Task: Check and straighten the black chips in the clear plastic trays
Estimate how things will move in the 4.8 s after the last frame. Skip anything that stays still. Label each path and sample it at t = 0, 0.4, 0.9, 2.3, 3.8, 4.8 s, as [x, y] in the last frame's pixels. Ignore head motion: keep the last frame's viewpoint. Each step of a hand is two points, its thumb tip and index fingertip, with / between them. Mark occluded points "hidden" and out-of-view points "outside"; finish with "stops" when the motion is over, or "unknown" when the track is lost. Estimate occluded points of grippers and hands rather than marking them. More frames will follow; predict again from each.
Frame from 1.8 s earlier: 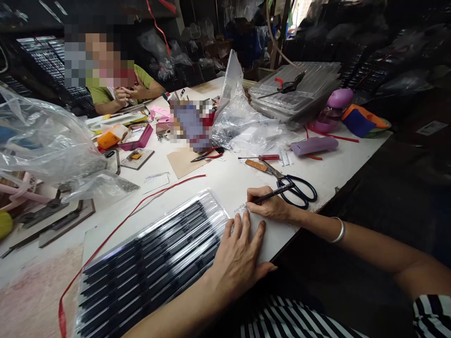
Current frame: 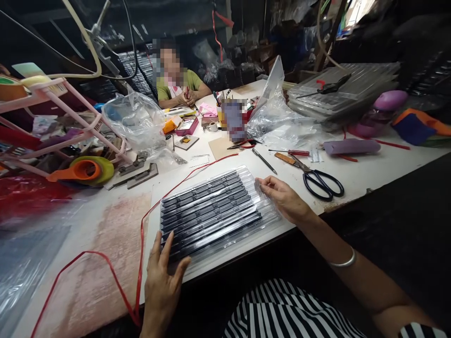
small white paper label: [259, 186] [259, 184] [252, 204] [242, 206] hidden [239, 205]
clear plastic tray of black chips: [213, 213] [212, 213] [172, 185] [212, 213] [216, 213] [209, 210]
left hand: [185, 252]/[172, 230] [197, 257]/[175, 230] [169, 260]/[152, 236] [186, 260]/[168, 233] [191, 257]/[176, 228] [183, 256]/[164, 228]
right hand: [261, 185]/[266, 190] [261, 182]/[267, 185] [258, 190]/[259, 194] [285, 188]/[275, 184] [265, 190]/[256, 183] [255, 220]/[244, 209]

